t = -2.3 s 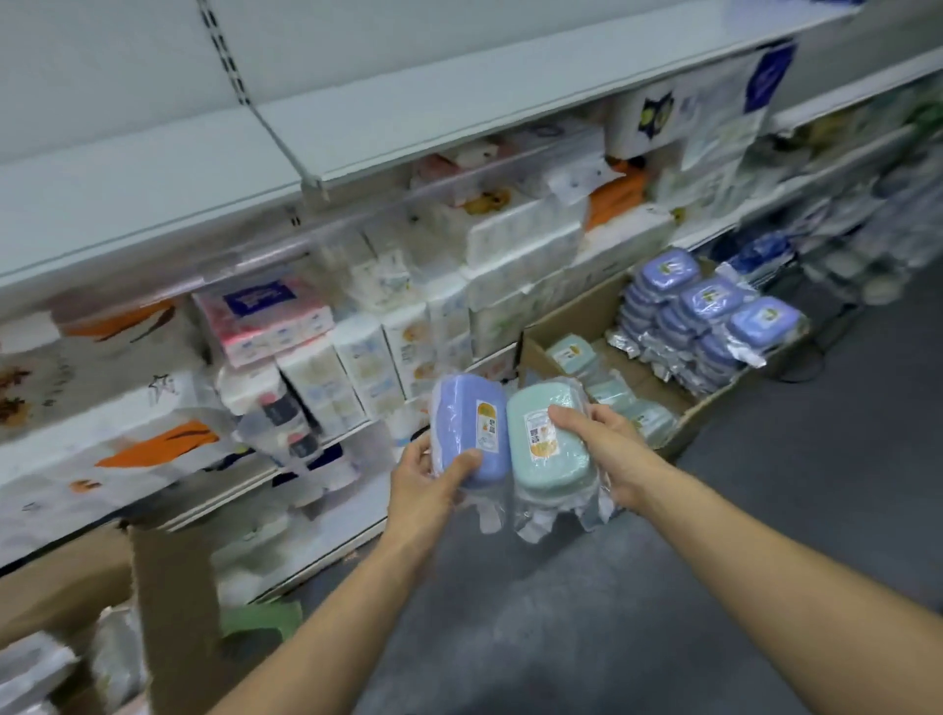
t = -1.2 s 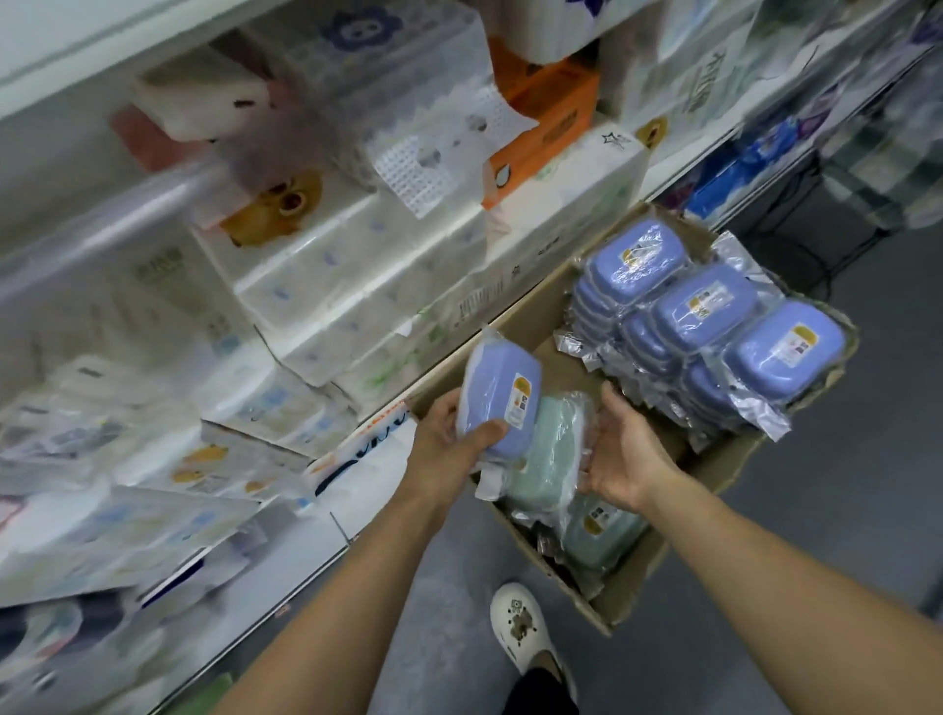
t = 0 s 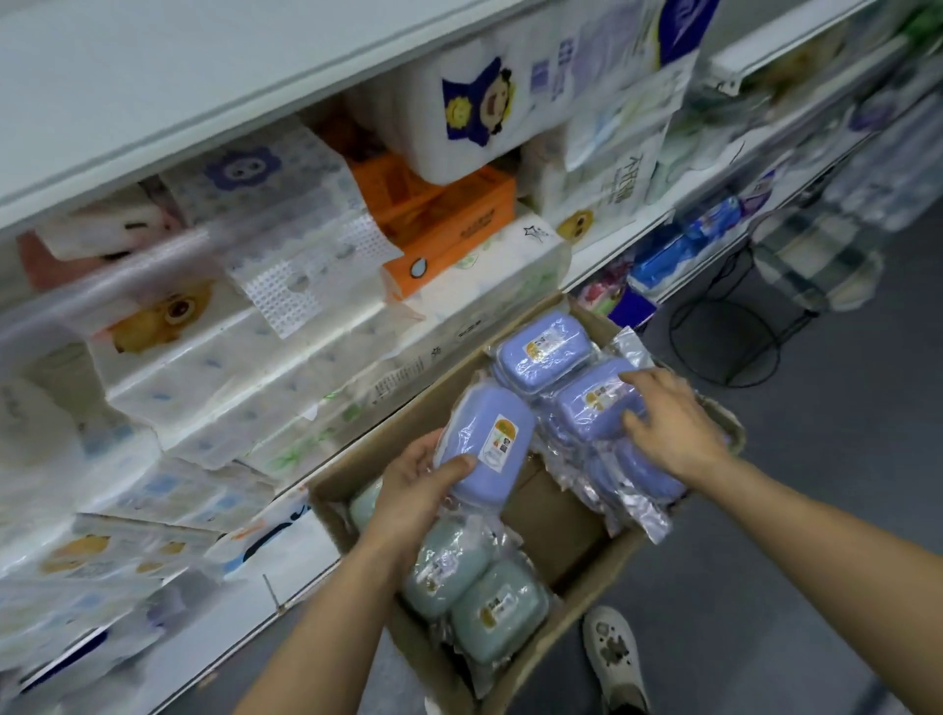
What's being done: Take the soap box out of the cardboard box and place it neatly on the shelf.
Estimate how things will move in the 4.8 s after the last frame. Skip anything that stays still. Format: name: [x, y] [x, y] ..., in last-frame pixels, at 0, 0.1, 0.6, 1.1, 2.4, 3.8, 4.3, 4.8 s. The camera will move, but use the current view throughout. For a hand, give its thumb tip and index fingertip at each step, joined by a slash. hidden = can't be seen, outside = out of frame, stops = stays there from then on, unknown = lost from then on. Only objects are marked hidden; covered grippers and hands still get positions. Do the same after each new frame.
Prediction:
blue soap box: [488, 442] [541, 426] [623, 362] [617, 366] hidden hidden hidden hidden
left hand: [474, 464]/[458, 436] [524, 447]/[507, 419] [588, 371]/[569, 362] [573, 377]/[534, 350] unknown
right hand: [631, 414]/[624, 377] [664, 395]/[657, 358] [682, 379]/[682, 387] [660, 358]/[641, 313] unknown

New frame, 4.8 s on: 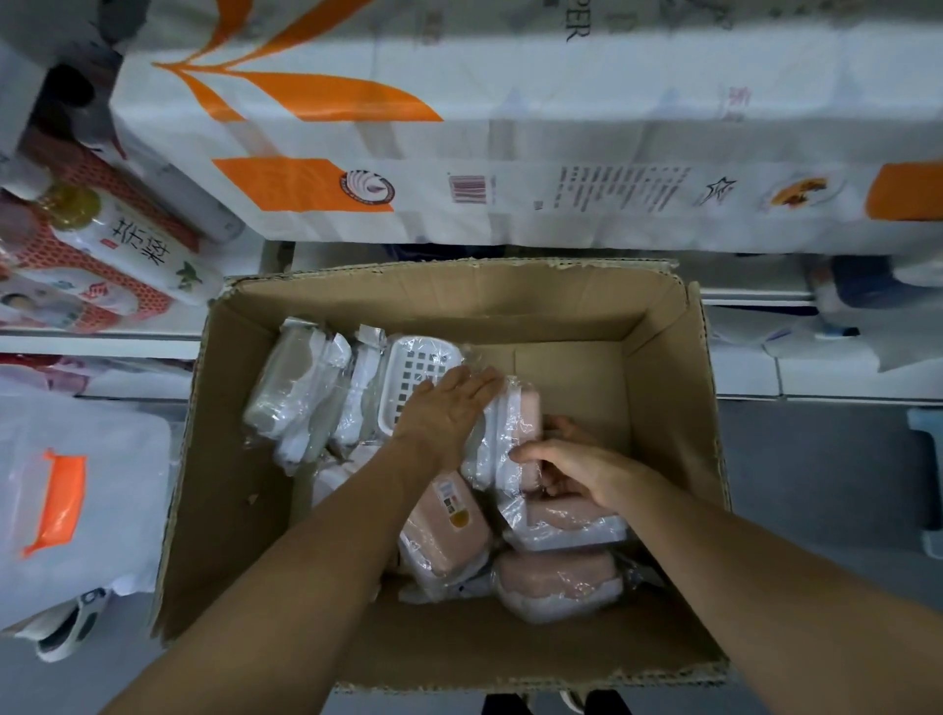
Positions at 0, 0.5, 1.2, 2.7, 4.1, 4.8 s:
pink soap box: [519, 438] [553, 369] [567, 388] hidden hidden hidden
pink soap box: [567, 519] [567, 519] [563, 532] [566, 371] stops
pink soap box: [443, 523] [443, 523] [443, 523] [443, 523] [559, 460] [582, 458]
gray soap box: [420, 386] [414, 389] [476, 399] [401, 415] [337, 461] [404, 571]
left hand: [453, 438]/[500, 365] [461, 445]/[495, 394] [443, 442]/[430, 407] [348, 421]/[369, 419] [285, 480]/[314, 480] [346, 507]/[344, 509]
right hand: [510, 461]/[523, 439] [558, 403]/[573, 343] [557, 576]/[554, 507] [562, 643]/[519, 548] [572, 489]/[553, 398] [435, 605]/[393, 513]

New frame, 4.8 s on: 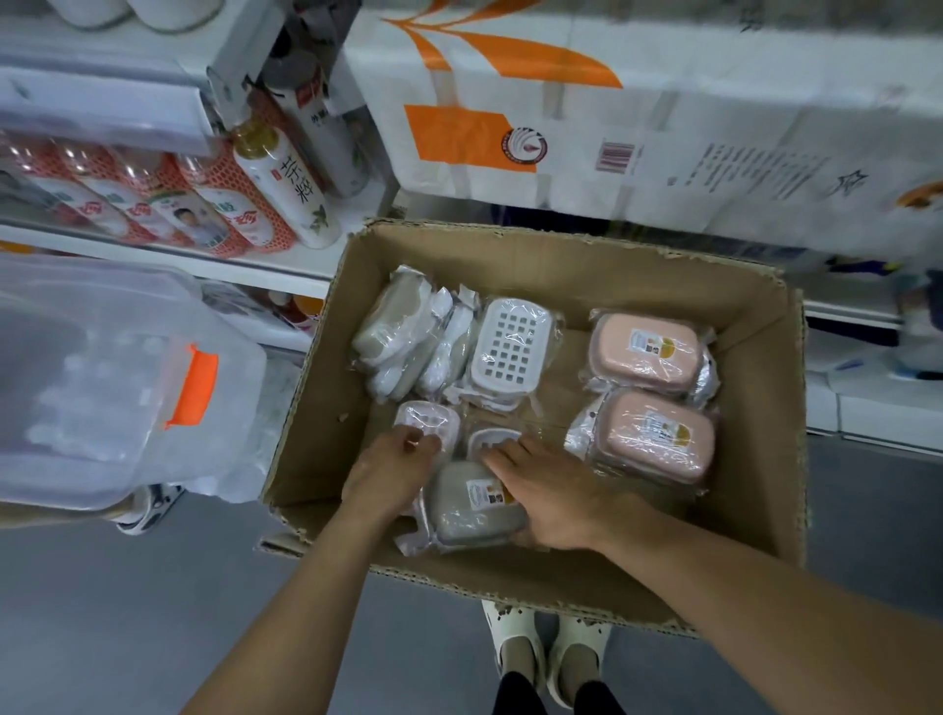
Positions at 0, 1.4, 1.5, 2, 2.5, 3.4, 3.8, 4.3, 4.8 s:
pink soap box: [645, 351] [643, 325] [650, 332] [652, 339] stops
gray soap box: [511, 346] [511, 346] [511, 346] [511, 346] [522, 342] [536, 299] [459, 316] [439, 340] [423, 334]
gray soap box: [395, 318] [395, 318] [395, 318] [405, 325] [417, 428] [424, 381] [450, 416] [449, 429] [427, 391]
gray soap box: [442, 346] [442, 346] [442, 346] [442, 346] [442, 346] [442, 346] [442, 346] [442, 346] [515, 339]
left hand: [438, 434]/[427, 441] [506, 378]/[486, 323] [475, 356]/[450, 288] [441, 331]/[371, 296] [445, 438]/[371, 380] [484, 349]/[461, 300] [453, 384]/[410, 356] [419, 392]/[413, 405] [403, 375]/[376, 360]
right hand: [504, 537]/[475, 449] [664, 317]/[677, 301] [669, 317]/[691, 302] [579, 333]/[577, 291] [491, 401]/[508, 330] [562, 277]/[589, 263] [478, 290]/[499, 281] [491, 353]/[468, 316] [496, 372]/[517, 323]

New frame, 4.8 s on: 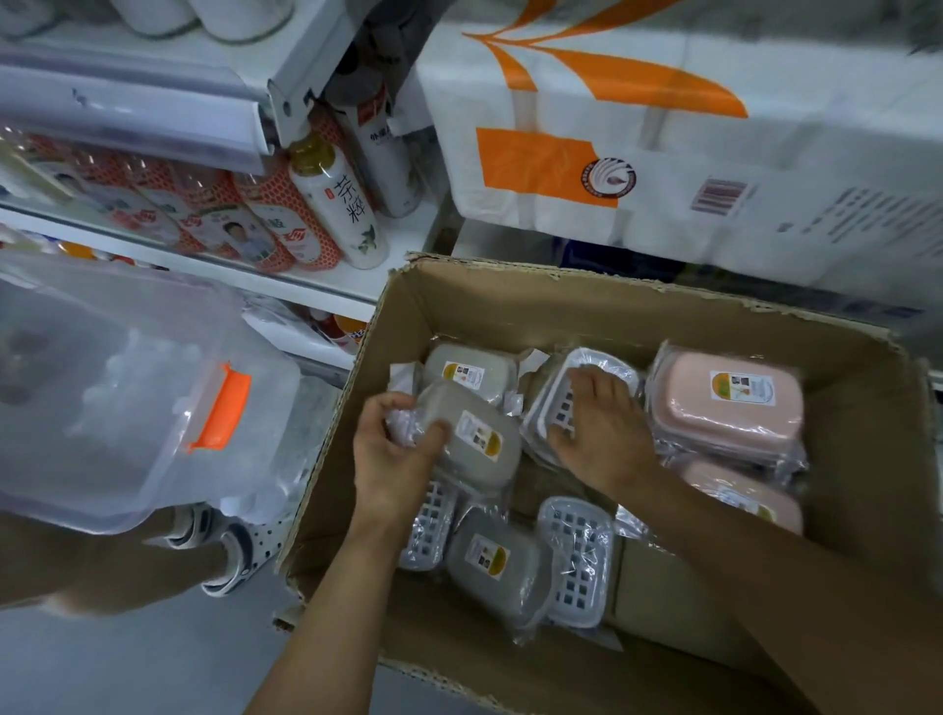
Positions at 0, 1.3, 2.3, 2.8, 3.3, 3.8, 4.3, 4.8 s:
pink soap box: hidden [555, 442] [573, 474] [752, 503] [736, 517] stops
gray soap box: [500, 565] [500, 565] [500, 565] [500, 565] [500, 565] [497, 547] [511, 463] [446, 469]
gray soap box: [584, 401] [479, 350] [474, 360] stops
gray soap box: [426, 520] [426, 520] [426, 520] [426, 520] [427, 507] [419, 469] [439, 478] hidden
left hand: [445, 420]/[416, 401] [409, 381]/[436, 381] [497, 509]/[479, 456] [714, 515]/[678, 456] [478, 500]/[486, 452] [446, 487]/[398, 463] [470, 458]/[465, 483] [381, 461]/[426, 473]
right hand: [545, 420]/[572, 368] [526, 364]/[519, 361] [608, 461]/[612, 473] [823, 532]/[844, 479] [674, 558]/[647, 509] [498, 595]/[502, 508] [510, 498]/[532, 423] [463, 481]/[456, 427]

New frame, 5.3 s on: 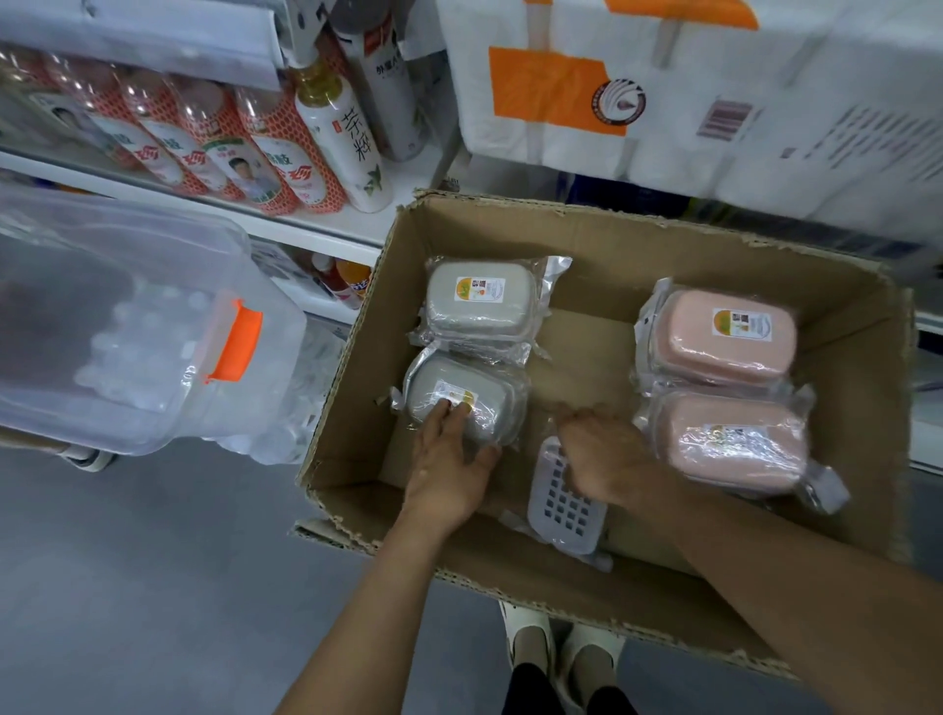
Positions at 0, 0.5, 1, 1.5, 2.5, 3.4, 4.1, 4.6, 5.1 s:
gray soap box: [480, 301] [480, 301] [480, 301] [493, 284] hidden hidden hidden hidden hidden
gray soap box: [569, 494] [459, 379] [448, 375] [471, 384] hidden hidden hidden hidden hidden
left hand: [493, 438]/[464, 396] [424, 354]/[473, 388] [448, 371]/[413, 385] [454, 417]/[469, 320] unknown
right hand: [566, 465]/[558, 424] [479, 402]/[483, 344] [503, 317]/[492, 248] [501, 325]/[501, 238] unknown

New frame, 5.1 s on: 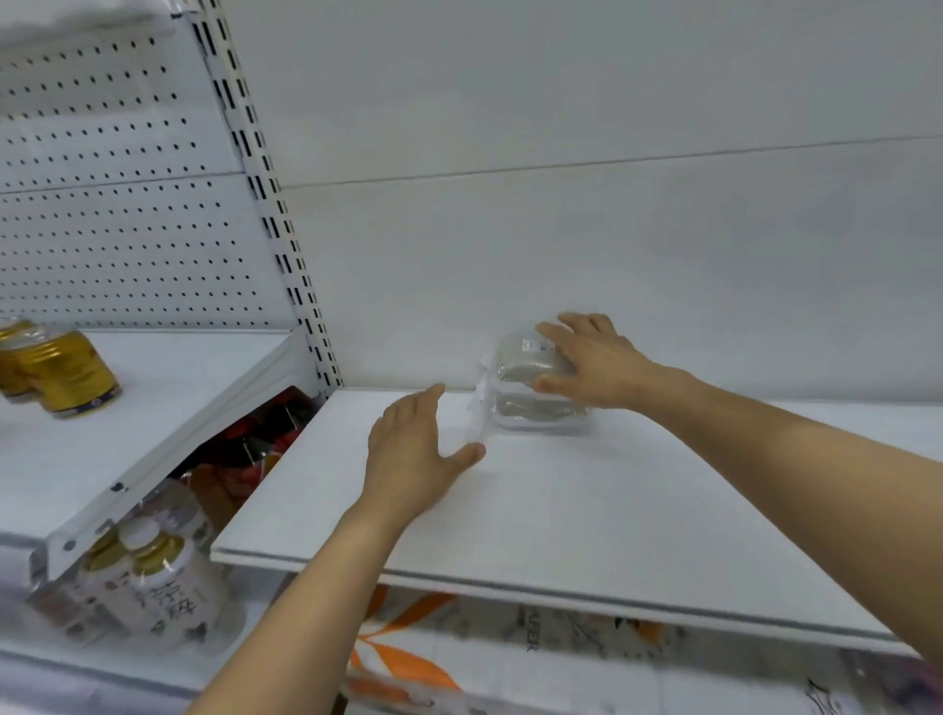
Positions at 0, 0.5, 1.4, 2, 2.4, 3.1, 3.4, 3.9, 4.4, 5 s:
gray soap box: outside outside outside outside outside [390, 504] [418, 469] [562, 430] [542, 429] [525, 462]
gray soap box: outside outside outside outside outside [563, 482] [546, 466] [542, 484] stops
left hand: [479, 438]/[434, 376] outside/[360, 700] outside outside outside [395, 561]/[353, 453] [425, 522]/[385, 426] [552, 471]/[547, 393] [500, 505]/[506, 400] outside/[380, 640]
right hand: [534, 380]/[538, 325] outside outside outside outside [595, 531]/[575, 442] [576, 497]/[549, 443] [646, 453]/[626, 386] [592, 491]/[572, 423] [526, 704]/[515, 635]

